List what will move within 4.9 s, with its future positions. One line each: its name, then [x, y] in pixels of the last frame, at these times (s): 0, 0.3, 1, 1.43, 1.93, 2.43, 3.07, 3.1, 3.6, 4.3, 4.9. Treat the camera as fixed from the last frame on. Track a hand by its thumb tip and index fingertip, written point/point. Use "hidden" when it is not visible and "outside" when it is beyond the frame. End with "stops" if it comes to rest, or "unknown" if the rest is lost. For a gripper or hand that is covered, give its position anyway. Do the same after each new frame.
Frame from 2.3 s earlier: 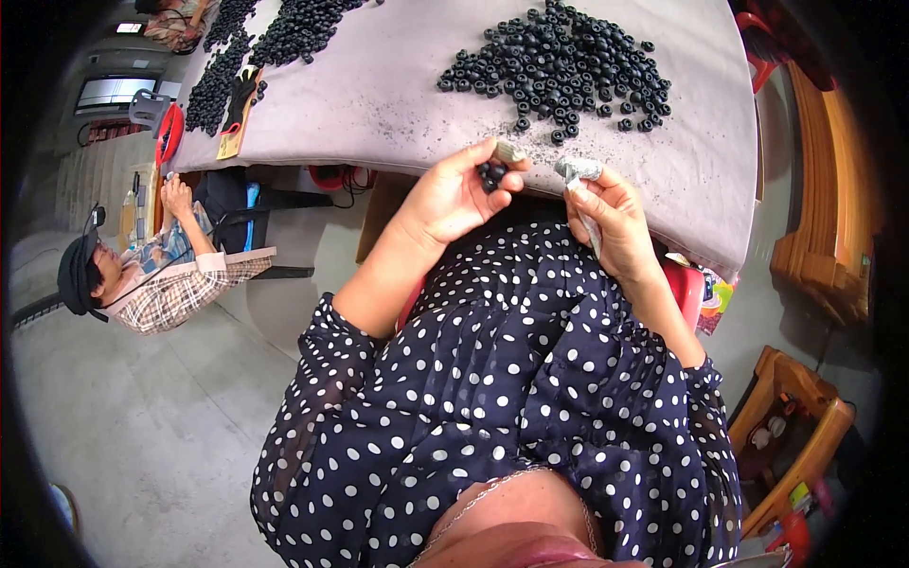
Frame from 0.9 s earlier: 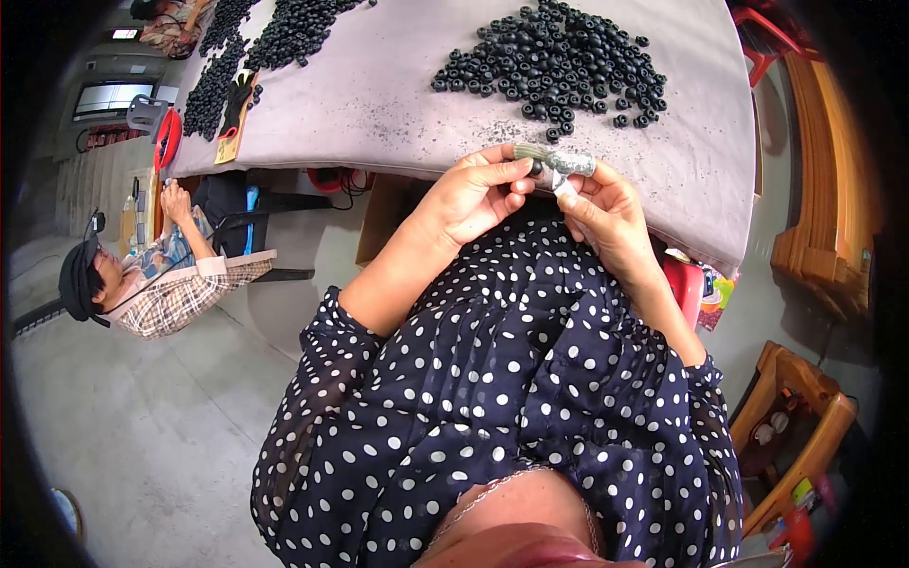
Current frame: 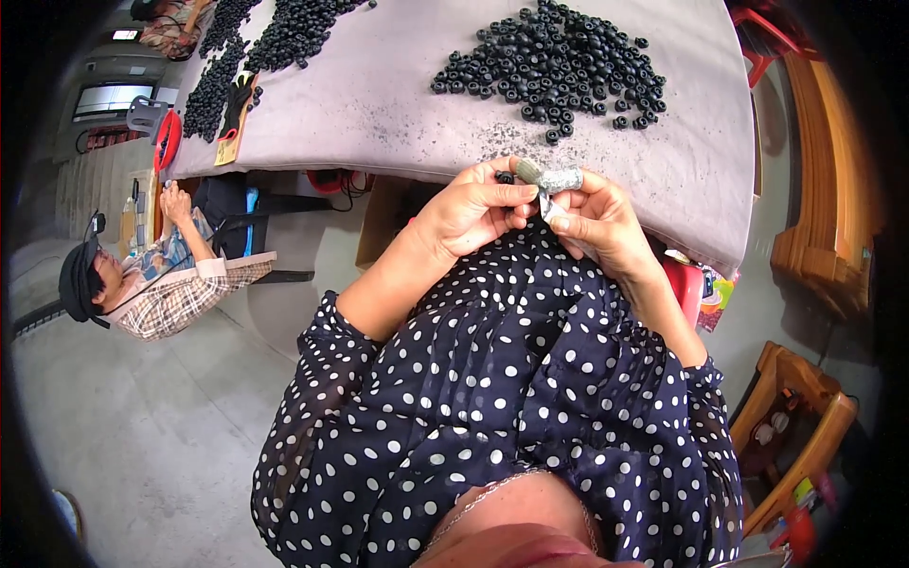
small blade with white wrapped handle: [551, 214] [563, 216] [552, 214] [552, 214] [563, 217] [568, 207] [581, 208] [581, 207] [591, 197] [592, 197] [581, 186]
handful of black beads: [504, 179] [507, 183] [504, 181] [506, 182] [509, 185] [514, 193] [395, 204] [396, 206] hidden hidden hidden
left hand: [527, 188]/[533, 178] [529, 190]/[538, 182] [526, 187]/[535, 179] [525, 186]/[536, 179] [529, 190]/[539, 182] [538, 202]/[544, 190] [377, 192]/[392, 194] [376, 191]/[390, 197] [501, 151]/[500, 132] [553, 149]/[557, 134] [536, 128]/[546, 133]
right hand: [554, 218]/[545, 187] [556, 212]/[546, 185] [556, 221]/[544, 187] [554, 221]/[544, 187] [556, 214]/[545, 190] [554, 216]/[552, 193] [561, 201]/[558, 193] [563, 199]/[560, 193] [592, 167]/[579, 163] [592, 167]/[582, 165] [583, 175]/[581, 158]

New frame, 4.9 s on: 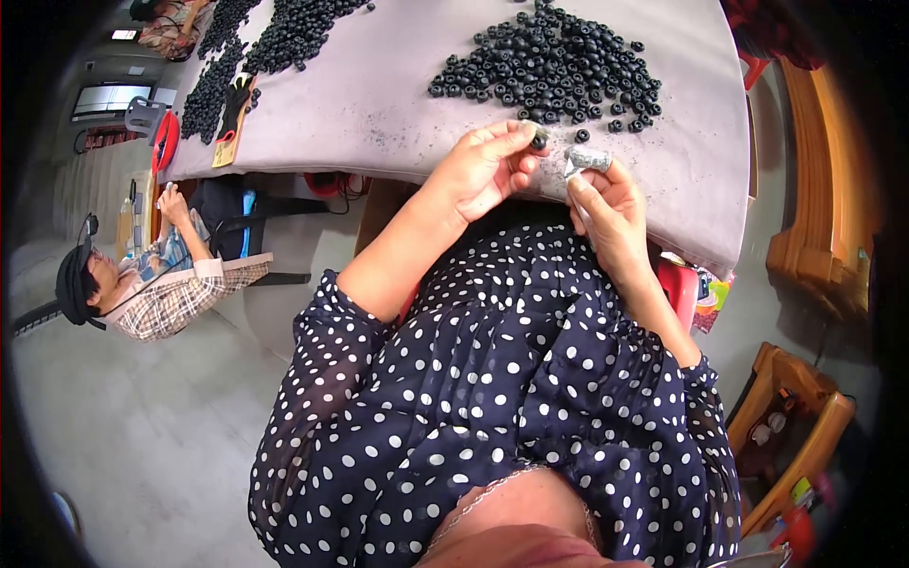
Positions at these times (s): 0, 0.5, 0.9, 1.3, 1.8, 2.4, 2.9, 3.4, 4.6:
small blade with white wrapped handle: [574, 189] [559, 199] [552, 212] [552, 212] [552, 212] [566, 214] [549, 213] [556, 208] [599, 187]
black ring bead: [538, 141] [545, 175] [541, 185] [539, 187] [539, 189] [539, 192] [538, 197] [537, 201] hidden
left hand: [529, 132]/[540, 136] [533, 169]/[543, 163] [527, 174]/[534, 168] [523, 178]/[533, 174] [522, 182]/[528, 177] [526, 185]/[532, 175] [524, 182]/[530, 172] [525, 191]/[531, 179] [575, 138]/[581, 126]
right hand: [576, 178]/[574, 161] [551, 201]/[554, 173] [547, 216]/[544, 185] [551, 219]/[543, 185] [549, 219]/[542, 184] [556, 202]/[543, 185] [547, 220]/[540, 184] [551, 216]/[541, 190] [599, 167]/[595, 153]

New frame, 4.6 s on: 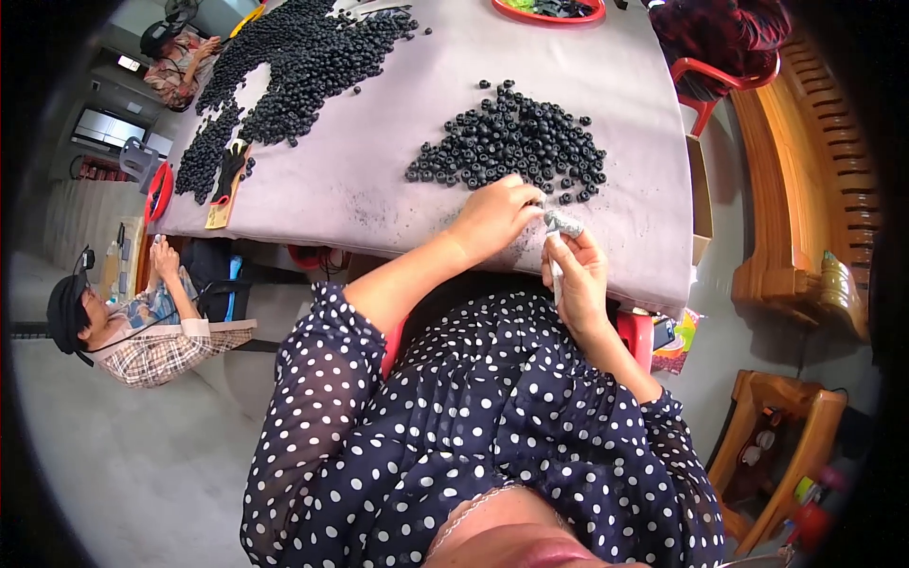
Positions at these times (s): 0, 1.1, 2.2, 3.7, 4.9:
small blade with white wrapped handle: [554, 256] [517, 267] [526, 277] [522, 279] [532, 273]
black ring bead: hidden [501, 243] [507, 262] [502, 264] hidden
left hand: [533, 213]/[538, 203] [494, 237]/[499, 233] [495, 253]/[507, 246] [493, 256]/[509, 245] [461, 201]/[479, 199]
right hand: [553, 238]/[550, 226] [514, 275]/[514, 242] [515, 277]/[507, 252] [512, 280]/[502, 252] [528, 259]/[520, 247]

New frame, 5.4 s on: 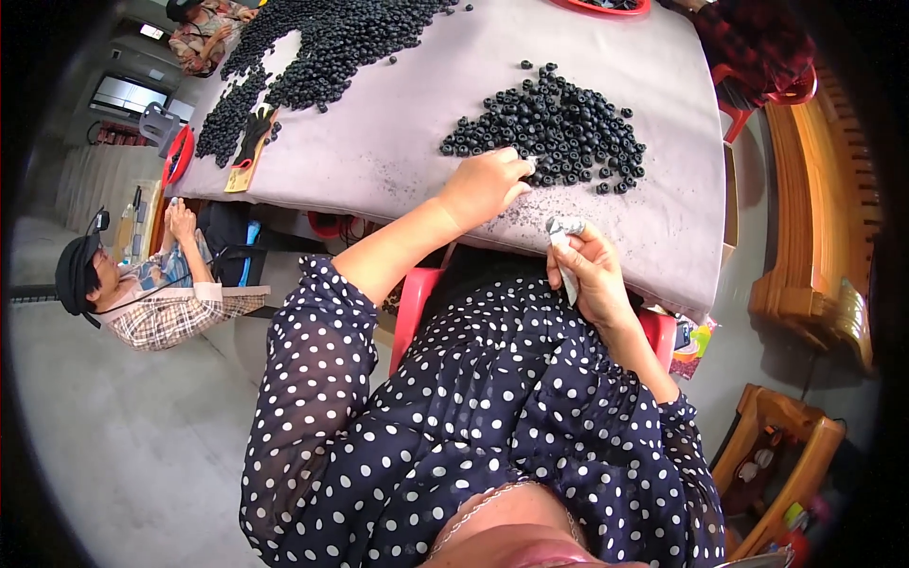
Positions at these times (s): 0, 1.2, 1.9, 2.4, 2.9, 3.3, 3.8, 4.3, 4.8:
small blade with white wrapped handle: [564, 258] [548, 255] [549, 257] [555, 255] [549, 255] [547, 258] [548, 258] [573, 243] [572, 244]
left hand: [526, 188]/[527, 172] [525, 222]/[531, 224] [522, 225]/[526, 231] [527, 234]/[529, 234] [522, 223]/[526, 225] [523, 229]/[525, 229] [523, 232]/[525, 233] [506, 167]/[512, 175] [541, 186]/[537, 176]
right hand: [558, 245]/[555, 234] [540, 266]/[545, 232] [540, 268]/[542, 235] [551, 252]/[546, 237] [544, 263]/[544, 233] [539, 267]/[541, 236] [540, 266]/[541, 238] [567, 237]/[565, 222] [565, 236]/[563, 224]

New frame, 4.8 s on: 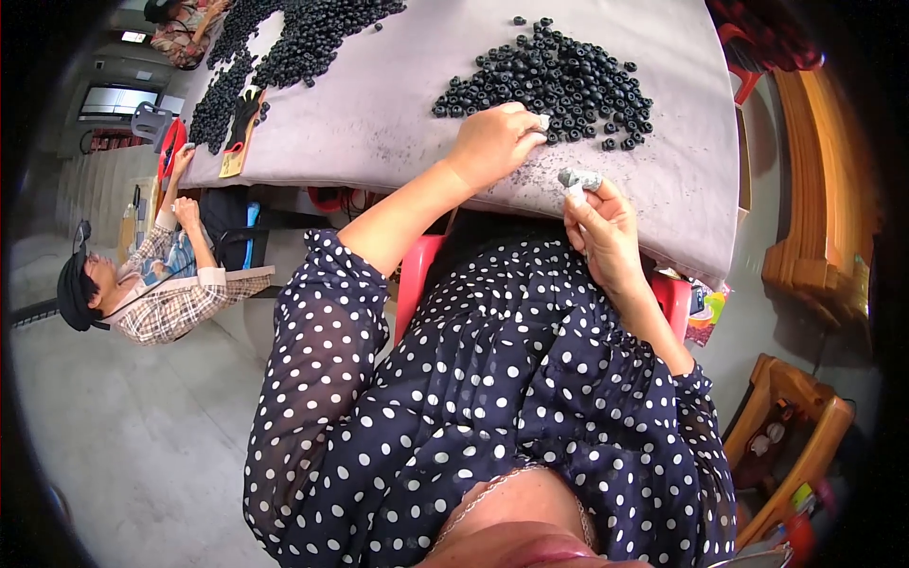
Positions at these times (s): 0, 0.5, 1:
small blade with white wrapped handle: [578, 203] [582, 203] [558, 212]
black ring bead: [537, 139] [537, 140] [543, 182]
left hand: [542, 144]/[538, 133] [533, 141]/[535, 136] [535, 173]/[537, 176]
right hand: [571, 195]/[568, 182] [574, 193]/[568, 181] [554, 215]/[555, 186]

